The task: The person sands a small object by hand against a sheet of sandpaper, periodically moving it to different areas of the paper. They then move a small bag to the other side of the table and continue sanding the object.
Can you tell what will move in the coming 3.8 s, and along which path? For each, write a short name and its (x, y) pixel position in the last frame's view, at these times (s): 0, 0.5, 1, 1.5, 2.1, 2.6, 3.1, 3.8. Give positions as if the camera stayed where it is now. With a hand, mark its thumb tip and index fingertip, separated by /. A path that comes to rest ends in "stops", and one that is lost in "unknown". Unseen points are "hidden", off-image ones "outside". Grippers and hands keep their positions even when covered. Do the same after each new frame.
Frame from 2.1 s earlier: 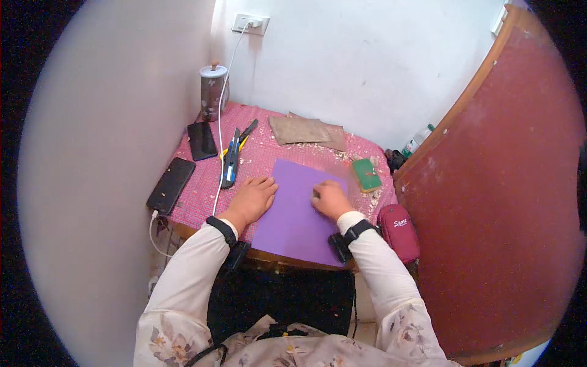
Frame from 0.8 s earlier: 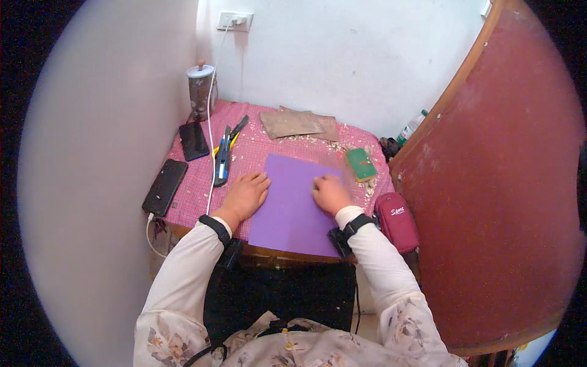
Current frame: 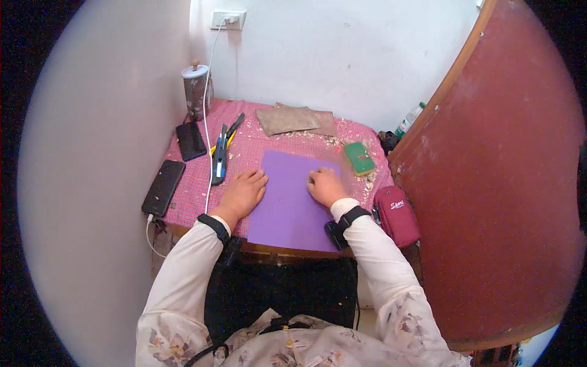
small round brown wooden piece: (311, 180) (298, 186) (288, 192) (310, 180) (286, 193) (302, 184) (313, 180) (307, 184)
right hand: (307, 185)/(309, 181) (298, 190)/(300, 183) (289, 197)/(291, 192) (308, 184)/(310, 179) (287, 197)/(288, 192) (300, 190)/(303, 187) (312, 186)/(315, 181) (304, 188)/(306, 185)

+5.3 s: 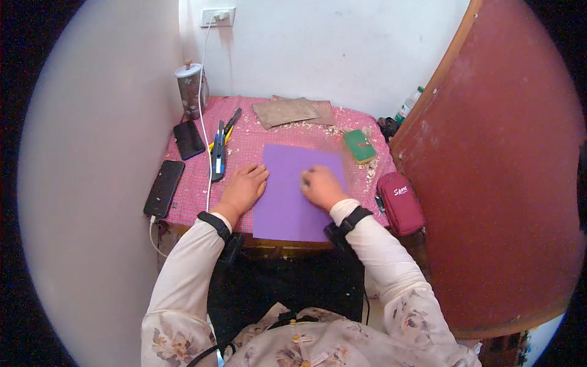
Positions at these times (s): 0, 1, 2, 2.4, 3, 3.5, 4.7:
small round brown wooden piece: (305, 181) (320, 179) (326, 170) (325, 167) (324, 178) (318, 176) (318, 180)
left hand: (262, 185)/(267, 172) (263, 184)/(268, 172) (322, 172)/(318, 167) (324, 169)/(318, 162) (317, 180)/(315, 167) (313, 182)/(310, 172) (312, 185)/(308, 170)
right hand: (302, 188)/(303, 183) (325, 207)/(330, 196) (331, 215)/(334, 214) stops

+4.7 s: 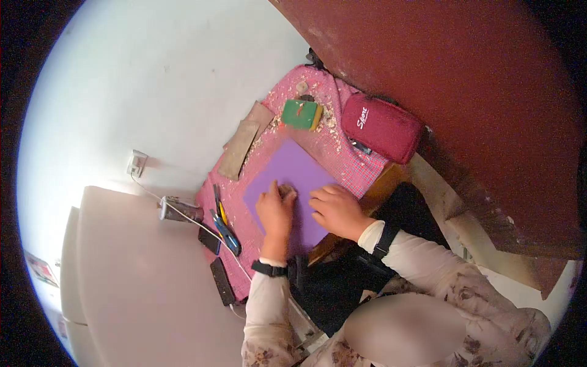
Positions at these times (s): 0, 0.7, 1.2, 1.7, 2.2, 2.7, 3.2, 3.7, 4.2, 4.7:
small round brown wooden piece: (286, 191) (285, 187) (293, 190) (276, 185) (272, 195) (268, 205) (276, 181) (274, 188) (279, 196) (282, 177)
left hand: (290, 194)/(276, 187) (287, 188)/(270, 180) (299, 192)/(281, 177) (285, 188)/(271, 177) (260, 193)/(252, 182) (260, 221)/(254, 212) stops
right hand: (315, 215)/(317, 210) (317, 215)/(315, 205) (316, 215)/(317, 208) (315, 215)/(317, 208) (312, 213)/(313, 203) (278, 208)/(269, 197) (282, 186)/(278, 178) (278, 189)/(279, 183) (285, 196)/(284, 190) (290, 182)/(284, 172)

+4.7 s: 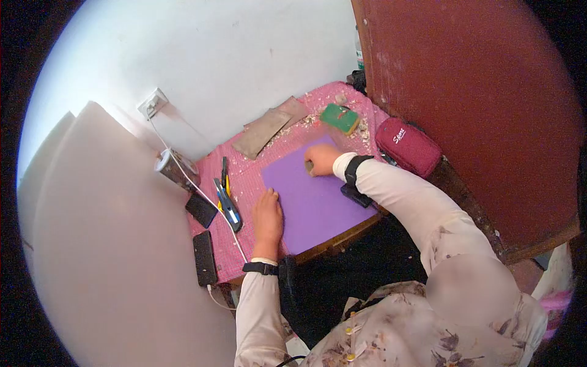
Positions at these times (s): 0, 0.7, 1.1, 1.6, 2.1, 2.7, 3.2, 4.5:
small round brown wooden piece: (309, 166) (314, 161) (312, 166) (303, 186) (306, 172) (301, 184) (310, 169) (318, 175)
right hand: (313, 174)/(309, 164) (317, 169)/(315, 163) (314, 167)/(316, 164) (308, 189)/(307, 185) (309, 182)/(306, 179) (307, 187)/(308, 185) (311, 173)/(313, 171) (324, 172)/(325, 169)

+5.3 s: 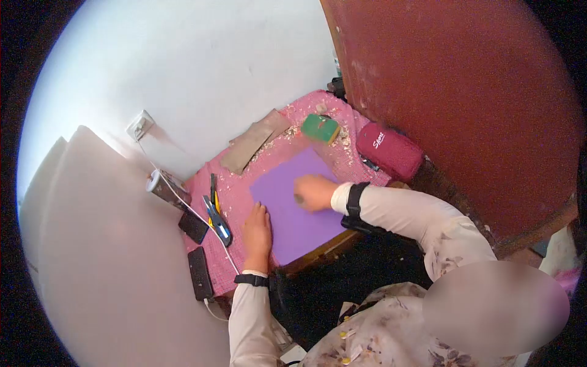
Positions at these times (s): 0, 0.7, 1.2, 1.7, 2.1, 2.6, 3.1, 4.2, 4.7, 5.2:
small round brown wooden piece: (299, 198) (298, 192) (290, 199) (296, 178) (290, 200) (301, 177) (284, 195) (299, 190) (304, 183) (304, 183)
right hand: (303, 196)/(304, 194) (302, 195)/(303, 191) (297, 205)/(293, 200) (301, 184)/(301, 180) (295, 203)/(296, 199) (301, 181)/(303, 178) (294, 198)/(294, 195) (297, 196)/(295, 191) (326, 158)/(324, 138) (390, 152)/(391, 134)

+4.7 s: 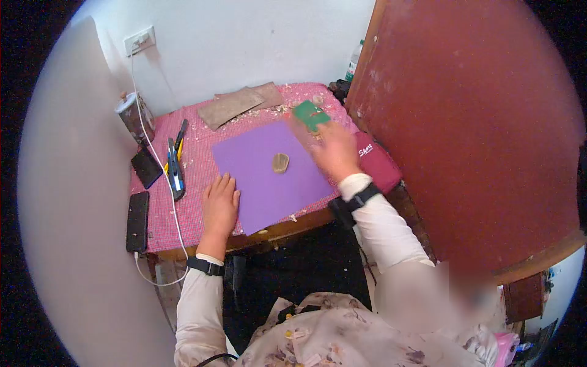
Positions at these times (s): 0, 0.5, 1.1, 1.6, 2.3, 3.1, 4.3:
small round brown wooden piece: (280, 163) (280, 163) (280, 163) (280, 163) (281, 162) (263, 165) (273, 160)
small maroon zip pouch: (378, 163) (367, 164) (367, 139) (154, 199) (134, 219) stops
right hand: (313, 147)/(320, 127) (373, 166)/(379, 151) (379, 140)/(376, 121) (142, 190)/(139, 187) (282, 162)/(284, 152) (262, 174)/(262, 166) (269, 166)/(271, 159)

